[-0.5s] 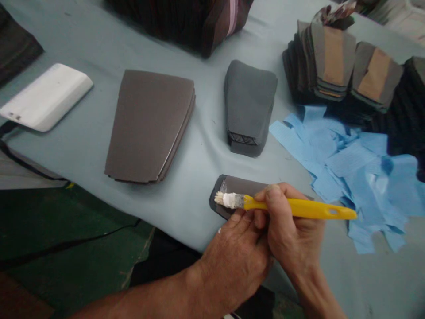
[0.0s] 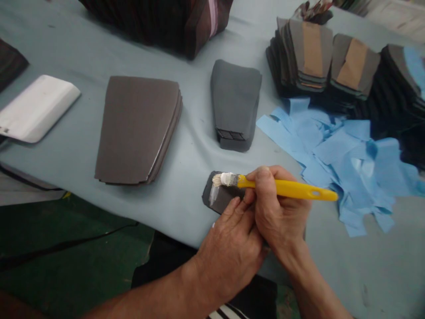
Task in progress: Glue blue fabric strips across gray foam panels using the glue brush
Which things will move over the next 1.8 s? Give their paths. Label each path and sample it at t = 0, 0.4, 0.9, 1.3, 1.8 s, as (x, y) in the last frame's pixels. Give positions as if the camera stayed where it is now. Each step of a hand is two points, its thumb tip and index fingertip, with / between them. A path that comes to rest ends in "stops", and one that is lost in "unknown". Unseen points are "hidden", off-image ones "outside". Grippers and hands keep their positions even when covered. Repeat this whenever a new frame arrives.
yellow-handled glue brush: (274, 187) (285, 194) outside (414, 248) (405, 245)
left hand: (272, 241)/(275, 211) (273, 241)/(275, 209) (265, 235)/(272, 214) (260, 231)/(271, 211) (260, 230)/(270, 212)
right hand: (256, 167)/(249, 187) (269, 172)/(256, 188) outside/(416, 241) (422, 224)/(370, 233) (411, 221)/(366, 232)

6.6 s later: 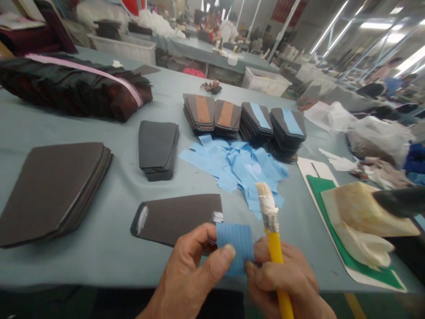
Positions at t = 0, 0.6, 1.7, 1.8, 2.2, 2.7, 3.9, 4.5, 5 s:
yellow-handled glue brush: hidden (249, 233) (168, 204) (168, 204) (167, 202) stops
blue fabric strip: (234, 248) (211, 239) (158, 226) (159, 226) (159, 224) (163, 220) stops
left hand: (238, 248)/(238, 254) (212, 238)/(209, 249) (138, 259)/(144, 251) (138, 259)/(143, 252) (134, 259)/(139, 250) (130, 257)/(137, 245) (136, 244)/(141, 227) (138, 240)/(143, 228) (137, 238)/(142, 227)

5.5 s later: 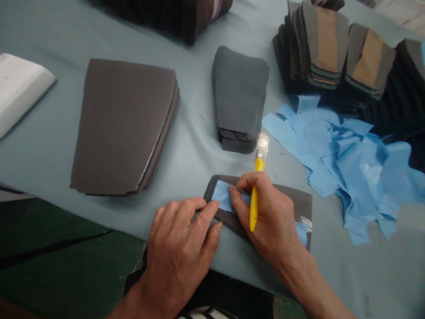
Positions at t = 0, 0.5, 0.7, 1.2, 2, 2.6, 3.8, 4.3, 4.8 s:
yellow-handled glue brush: (258, 182) (257, 182) (257, 182) (255, 179) (251, 178) (252, 178) (332, 211) (331, 211) (339, 213)
blue fabric strip: (252, 207) (256, 209) (255, 209) (256, 210) (261, 214) (262, 214) (261, 206) (258, 206) (257, 205)
left hand: (214, 218)/(218, 204) (213, 217)/(218, 205) (213, 217)/(217, 204) (215, 217)/(218, 203) (218, 194)/(222, 187) (216, 197)/(222, 183) (217, 197)/(218, 179) (217, 196)/(219, 178) (220, 197)/(218, 178)
right hand: (236, 189)/(240, 192) (237, 188)/(240, 193) (236, 188)/(240, 193) (234, 187)/(237, 187) (232, 185)/(234, 183) (232, 185)/(234, 184) (301, 210)/(307, 205) (303, 210)/(309, 207) (305, 211)/(314, 209)

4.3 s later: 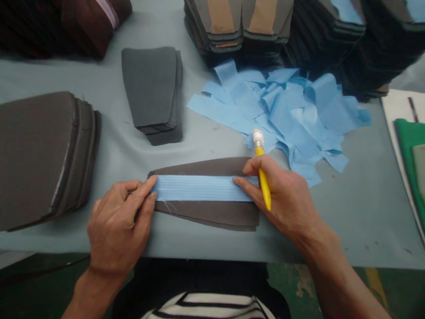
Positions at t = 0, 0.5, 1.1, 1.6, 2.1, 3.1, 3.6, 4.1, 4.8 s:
yellow-handled glue brush: (262, 170) (270, 170) (309, 170) (223, 161) (253, 161) (254, 161) hidden hidden (236, 113)
left hand: (152, 195)/(155, 177) (154, 194)/(154, 177) (153, 194)/(155, 177) (151, 196)/(154, 178) (147, 196)/(153, 180) (187, 220)/(169, 182) (184, 219)/(150, 187) (138, 212)/(122, 180) (147, 121)/(137, 88)
right hand: (240, 178)/(245, 173) (244, 178)/(251, 174) (265, 177)/(279, 177) (208, 173)/(208, 178) (238, 172)/(236, 178) (242, 168)/(241, 175) unknown

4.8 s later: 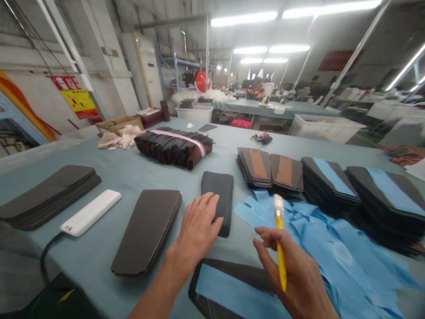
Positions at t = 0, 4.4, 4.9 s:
yellow-handled glue brush: (281, 241) outside outside
dark gray fabric panel with maroon back: (217, 193) outside outside
left hand: (217, 217)/(218, 198) (211, 285)/(203, 293) (208, 285)/(200, 308)
right hand: (256, 241)/(258, 234) outside outside

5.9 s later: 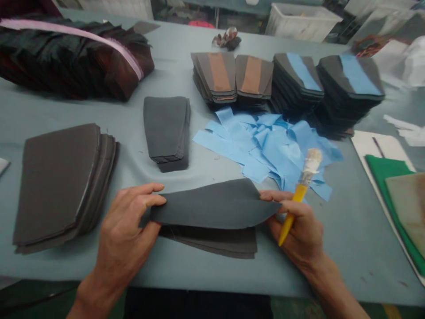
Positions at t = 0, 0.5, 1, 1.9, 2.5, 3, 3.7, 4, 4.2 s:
yellow-handled glue brush: (299, 197) (282, 213) (282, 221) (282, 199) (285, 236) (277, 236) (275, 238) (275, 242) (273, 245)
dark gray fabric panel with maroon back: (212, 206) (208, 216) (208, 219) (209, 219) (216, 217) (215, 217) (215, 218) (214, 219) (212, 220)
left hand: (149, 209)/(162, 205) (151, 222)/(166, 214) (154, 227)/(168, 216) (193, 249)/(191, 190) (199, 245)/(204, 188) (198, 242)/(205, 189) (203, 244)/(207, 193) stops
right hand: (265, 208)/(271, 215) (267, 225)/(261, 232) (269, 232)/(263, 236) (251, 215)/(261, 202) (253, 251)/(264, 240) (249, 248)/(256, 238) (247, 250)/(253, 239) (248, 250)/(253, 242) (249, 249)/(252, 243)

